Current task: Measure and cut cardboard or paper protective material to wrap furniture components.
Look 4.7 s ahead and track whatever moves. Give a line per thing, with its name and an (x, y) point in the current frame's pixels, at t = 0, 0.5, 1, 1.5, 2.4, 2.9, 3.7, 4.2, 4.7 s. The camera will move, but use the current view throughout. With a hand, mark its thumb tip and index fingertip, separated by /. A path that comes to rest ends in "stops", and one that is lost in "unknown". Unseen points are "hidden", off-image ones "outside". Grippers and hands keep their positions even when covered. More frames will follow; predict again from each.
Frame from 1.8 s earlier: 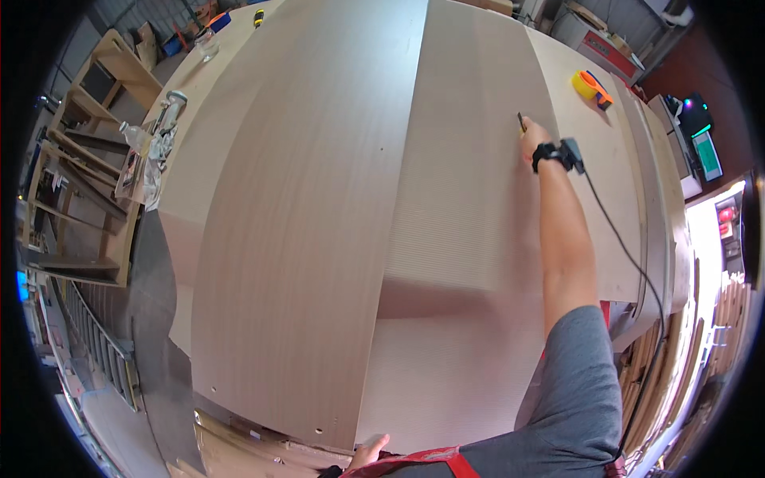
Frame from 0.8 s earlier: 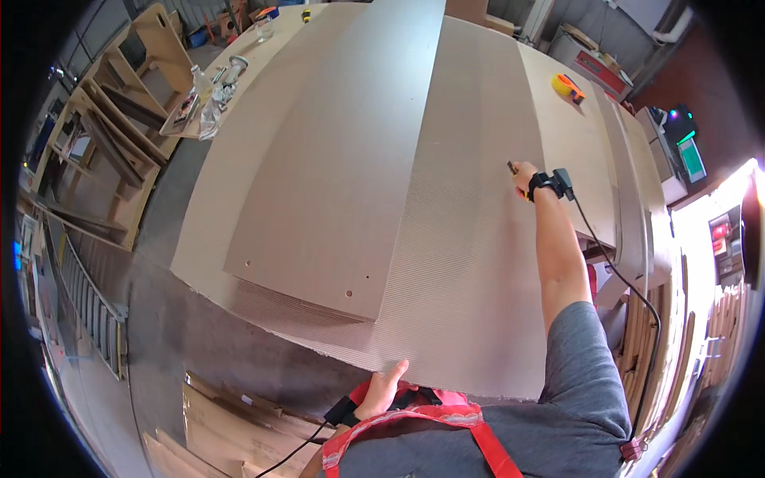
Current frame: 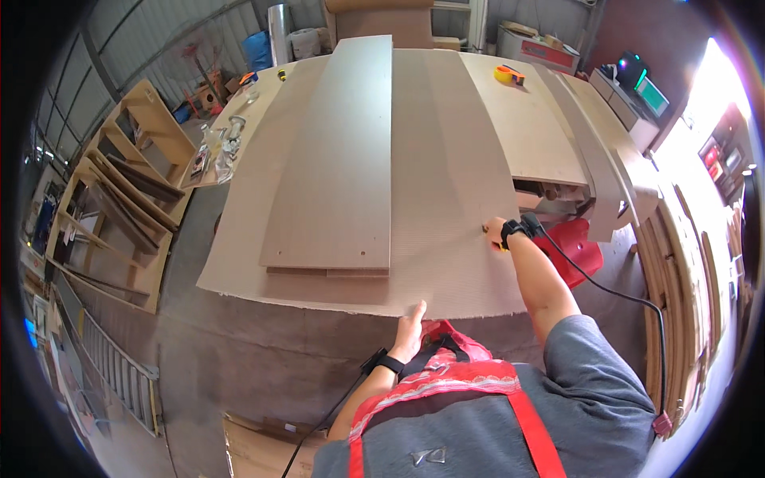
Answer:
yellow and black utility knife: (491, 233) (495, 259) (500, 297) (500, 361) (521, 177) (562, 149) (566, 156) stops
large corrugated cardboard sheet: (412, 173) (415, 176) (414, 185) (409, 189) (416, 116) stops
long corrugated cardboard strip: hidden hidden hidden (468, 155) (468, 155) (468, 155) (481, 169) (504, 103) (521, 23)
left hand: (422, 304)/(427, 303) (424, 300)/(429, 302) (420, 302)/(425, 305) (416, 306)/(419, 309) (488, 240)/(487, 240) (464, 184)/(457, 171) (466, 188)/(464, 168) stops
right hand: (497, 243)/(495, 243) (496, 262)/(495, 265) (504, 300)/(497, 301) (501, 363)/(499, 353) (520, 188)/(519, 190) (552, 162)/(550, 164) (513, 154)/(505, 159) (523, 58)/(517, 65) outside

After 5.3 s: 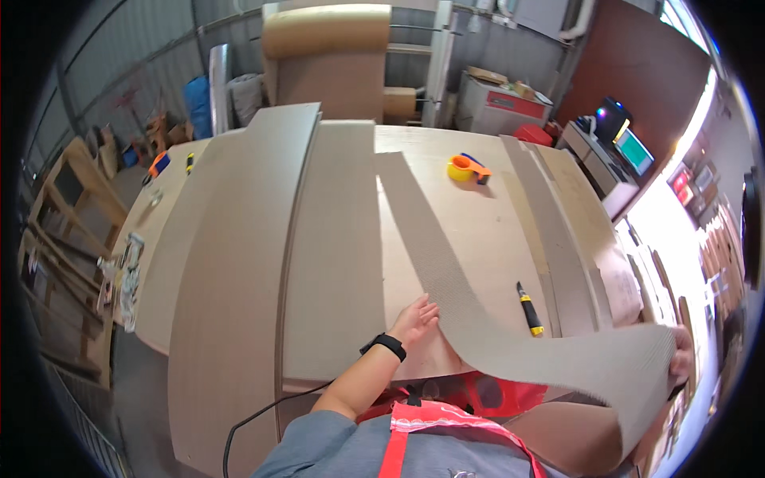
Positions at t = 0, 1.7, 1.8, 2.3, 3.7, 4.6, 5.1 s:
long corrugated cardboard strip: (502, 347) (572, 322) (573, 321) (574, 328) (555, 243) (562, 283) (564, 265)
left hand: (423, 293)/(428, 302) (505, 275)/(500, 282) (504, 271)/(499, 279) (519, 291)/(517, 296) (518, 233)/(521, 212) (506, 319)/(508, 314) (501, 341)/(501, 335)
right hand: (676, 360)/(656, 348) (654, 385)/(650, 376) (654, 386)/(650, 376) (653, 394)/(650, 386) (597, 321)/(591, 316) (588, 350)/(589, 340) (574, 348)/(579, 335)

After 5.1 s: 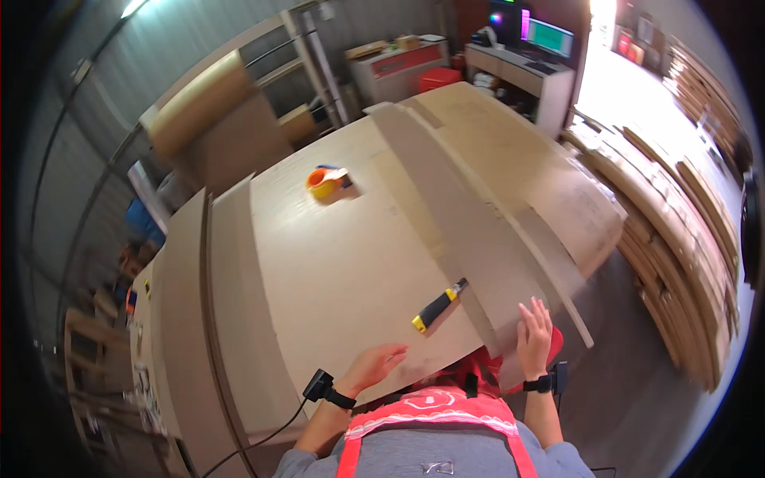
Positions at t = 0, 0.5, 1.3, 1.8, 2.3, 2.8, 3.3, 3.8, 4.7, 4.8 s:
large corrugated cardboard sheet: (241, 311) (241, 311) (241, 311) (270, 331) (274, 361) (276, 376) (256, 410) (252, 396) (285, 405) (287, 407)
left hand: (404, 358)/(407, 348) (380, 415)/(379, 404) outside outside outside outside outside outside outside outside
right hand: (524, 326)/(525, 308) (464, 354)/(456, 347) (348, 419)/(349, 401) (366, 432)/(370, 423) (374, 464)/(378, 455) outside outside outside outside outside

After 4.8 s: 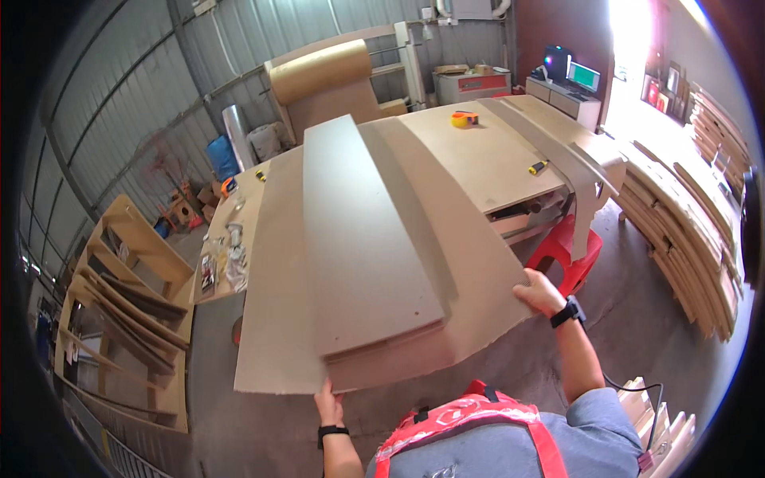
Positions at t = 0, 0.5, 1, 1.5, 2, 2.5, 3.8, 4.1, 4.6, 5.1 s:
large corrugated cardboard sheet: (436, 233) (444, 214) (445, 181) (442, 181) (429, 181) (429, 170) (409, 156) (399, 160) (375, 181) (354, 197)
long thin wooden stick: (569, 143) (569, 143) (569, 143) (572, 147) (555, 125) (495, 172) hidden (421, 170) (392, 139) (392, 139)
left hand: (327, 380)/(324, 375) (500, 335)/(486, 304) (485, 293)/(478, 290) (492, 273)/(485, 265) (487, 301)/(478, 311) (460, 313)/(453, 316) (474, 282)/(469, 284) (434, 291)/(432, 297) (400, 319)/(399, 331) (379, 343)/(373, 356)
right hand: (517, 291)/(514, 281) (491, 297)/(491, 294) (549, 244)/(539, 246) (604, 209)/(611, 198) (594, 186)/(598, 190) (559, 248)/(555, 244) (430, 185)/(429, 183) (430, 174)/(427, 164) (360, 163)/(361, 162) (345, 203)/(341, 201)

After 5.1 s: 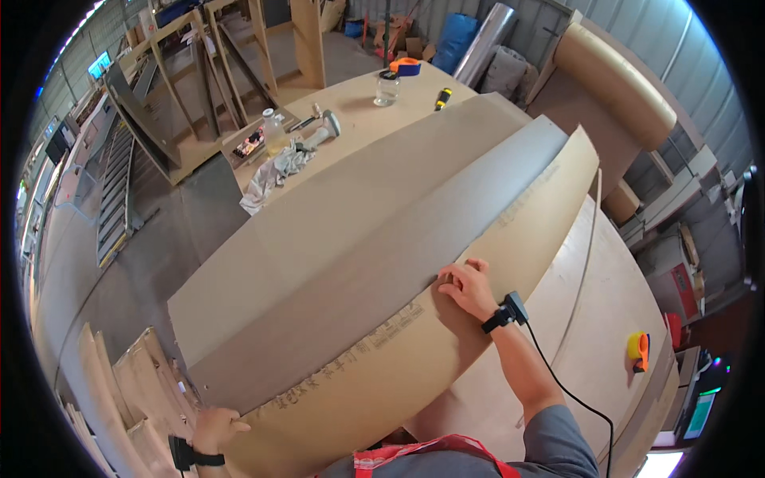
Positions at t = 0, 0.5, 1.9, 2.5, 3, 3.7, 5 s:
large corrugated cardboard sheet: (424, 341) (420, 335) (456, 257) (489, 233) (495, 222) (499, 239) (485, 251)
orange tape dispenser with yellow roll: (638, 351) (638, 351) (638, 351) (638, 351) (638, 351) (638, 351) (571, 369)
left hand: (246, 424)/(231, 421) (254, 239)/(234, 228) (314, 371)/(326, 349) (370, 245)/(367, 213) (405, 231)/(406, 201) (461, 265)/(471, 241) (466, 262)/(472, 241)
right hand: (441, 287)/(443, 276) (434, 285)/(435, 256) (436, 270)/(435, 243) (491, 288)/(527, 273) (492, 286)/(525, 270) (498, 287)/(517, 267) (556, 386)/(565, 384)

